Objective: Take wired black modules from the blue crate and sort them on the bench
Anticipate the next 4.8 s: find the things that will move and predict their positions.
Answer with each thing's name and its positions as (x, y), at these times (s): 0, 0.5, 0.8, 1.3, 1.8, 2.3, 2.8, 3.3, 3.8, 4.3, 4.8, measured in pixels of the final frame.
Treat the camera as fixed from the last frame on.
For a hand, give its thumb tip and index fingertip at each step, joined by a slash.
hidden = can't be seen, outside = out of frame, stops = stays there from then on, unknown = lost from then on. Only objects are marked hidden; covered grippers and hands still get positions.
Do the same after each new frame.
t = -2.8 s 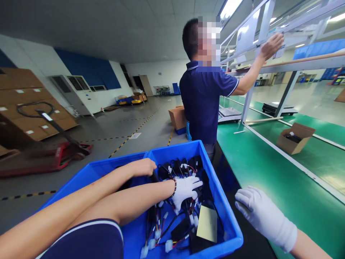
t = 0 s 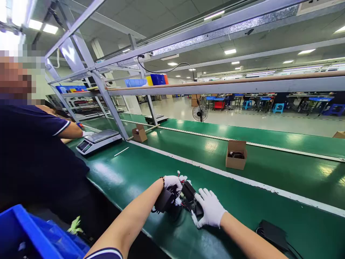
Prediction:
black wired module: (198, 209) (223, 224) (231, 238) (246, 239) (249, 242) (242, 252) (252, 255) (256, 250) (280, 232) (281, 233) (284, 229)
black wired module: (188, 191) (191, 192) (196, 195) (200, 197) stops
black wired module: (164, 200) (174, 193) (182, 192) (181, 183) stops
left hand: (187, 188)/(185, 190) (192, 182)/(189, 183) (193, 187)/(190, 184) (229, 240)/(225, 198) (243, 257)/(242, 225) outside/(238, 232) outside/(244, 237) (257, 253)/(250, 233) (280, 232)/(270, 218) (277, 229)/(271, 220) (285, 228)/(277, 210)
right hand: (200, 227)/(196, 196) (218, 239)/(221, 221) (232, 256)/(232, 220) outside/(250, 226) outside/(253, 226) outside/(251, 229) (282, 255)/(266, 226) (283, 240)/(270, 225) (335, 245)/(334, 238) (292, 245)/(279, 224) (291, 243)/(284, 210)

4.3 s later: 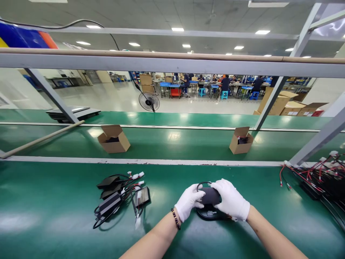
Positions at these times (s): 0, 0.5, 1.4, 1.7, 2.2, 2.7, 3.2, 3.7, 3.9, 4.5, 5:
black wired module: (210, 196) (209, 194) (204, 195) (202, 191) (216, 202) (208, 197) (206, 195) (207, 209) (206, 201) (207, 199) (207, 199)
left hand: (207, 195)/(205, 189) (207, 194)/(206, 180) (195, 186)/(199, 183) (198, 203)/(198, 181) (207, 215)/(207, 190) (198, 200)/(199, 192) (206, 195)/(204, 186) (204, 209)/(208, 197) (203, 195)/(204, 192) (198, 194)/(192, 183) (161, 207)/(163, 202)
right hand: (217, 201)/(210, 189) (214, 201)/(212, 178) (222, 203)/(215, 204) (222, 209)/(220, 190) (213, 223)/(211, 195) (209, 207)/(208, 190) (208, 195)/(205, 184) (220, 197)/(217, 200) (217, 193)/(218, 196) (228, 176)/(225, 178) (244, 193)/(241, 188)

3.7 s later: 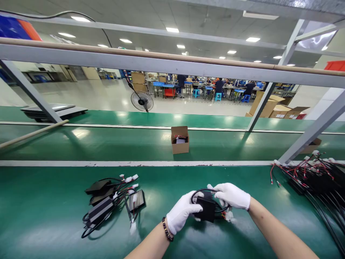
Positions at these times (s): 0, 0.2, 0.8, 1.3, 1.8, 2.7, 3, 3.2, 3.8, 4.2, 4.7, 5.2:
black wired module: (205, 209) (204, 201) (204, 198) stops
black wired module: (136, 201) (136, 201) (136, 201) (136, 201) (136, 201) (150, 228) (150, 219) (147, 220) (167, 221) (172, 224) (168, 236) (173, 235)
left hand: (202, 208)/(206, 196) (201, 195)/(202, 192) (196, 194)/(189, 184) (158, 210)/(160, 204) (107, 216)/(106, 202) (136, 212)/(144, 219) (134, 208)/(143, 210) (133, 208)/(145, 205) (151, 229)/(151, 208) (162, 234)/(163, 208) (164, 248)/(164, 226) (168, 245)/(168, 221)
right hand: (217, 196)/(214, 200) (214, 192)/(215, 195) (224, 175)/(221, 177) (240, 191)/(237, 187) (160, 232)/(159, 227) (153, 207)/(141, 237) (158, 210)/(149, 225) (157, 224)/(153, 206) (180, 212)/(179, 198) (186, 214)/(185, 200) (205, 213)/(199, 202) (213, 211)/(208, 203)

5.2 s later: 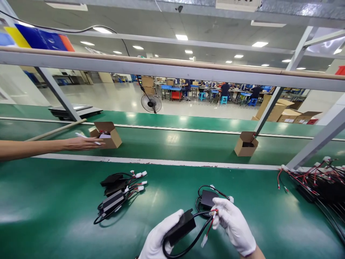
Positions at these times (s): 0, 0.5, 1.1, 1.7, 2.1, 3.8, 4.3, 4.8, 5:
black wired module: (180, 227) (202, 217) (211, 192) stops
black wired module: (113, 202) (113, 202) (113, 202) (113, 202) (113, 202) (115, 199) (137, 234) (152, 230) (159, 222)
black wired module: hidden hidden hidden hidden hidden hidden (138, 227) (134, 213) (121, 212)
left hand: (176, 237)/(176, 215) (199, 208)/(204, 208) (205, 176)/(206, 195) (186, 186)/(186, 183) (123, 203)/(113, 192) (123, 200)/(120, 195) (134, 216)/(141, 207) (129, 203)/(132, 202) (122, 209)/(120, 199)
right hand: (219, 208)/(213, 201) (211, 233)/(208, 215) (214, 197)/(210, 183) (216, 208)/(214, 187) (229, 205)/(227, 193) unknown

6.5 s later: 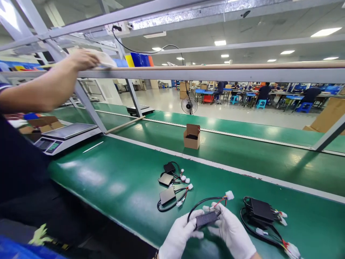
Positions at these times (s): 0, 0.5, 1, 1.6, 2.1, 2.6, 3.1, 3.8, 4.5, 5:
black wired module: (206, 219) (211, 220) (227, 252) outside outside (251, 242) (248, 218) (254, 221) hidden hidden
black wired module: (167, 195) (167, 195) (167, 195) (167, 195) (167, 195) (168, 194) (171, 195) (207, 223) (252, 220) hidden
left hand: (196, 218)/(203, 212) (196, 236)/(194, 217) (216, 228)/(229, 241) (239, 256)/(235, 251) (202, 211)/(200, 202) (166, 205)/(164, 193) (169, 203)/(172, 185) (206, 236)/(197, 201) (173, 178)/(168, 170) (176, 166)/(173, 159)
right hand: (222, 202)/(212, 203) (227, 221)/(225, 221) (243, 246)/(238, 252) (272, 253)/(268, 256) outside/(239, 247) (248, 251)/(248, 230) (246, 226)/(246, 211) (228, 232)/(228, 221) (252, 229)/(247, 209) unknown

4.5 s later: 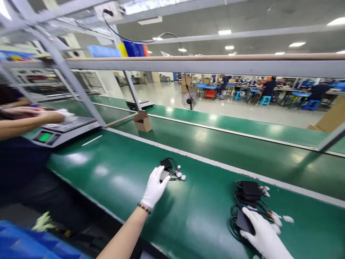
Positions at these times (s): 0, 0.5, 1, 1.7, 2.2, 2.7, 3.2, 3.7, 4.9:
black wired module: (166, 164) (164, 165) (181, 170) (207, 223) (198, 218) (198, 211) (199, 217) (209, 221) (211, 228)
left hand: (167, 175)/(163, 166) (172, 163)/(170, 156) (186, 178)/(179, 153) (201, 207)/(200, 209) (202, 209)/(208, 199) (187, 206)/(197, 199) (187, 227)/(185, 197) (200, 227)/(208, 210) (208, 211)/(212, 217)

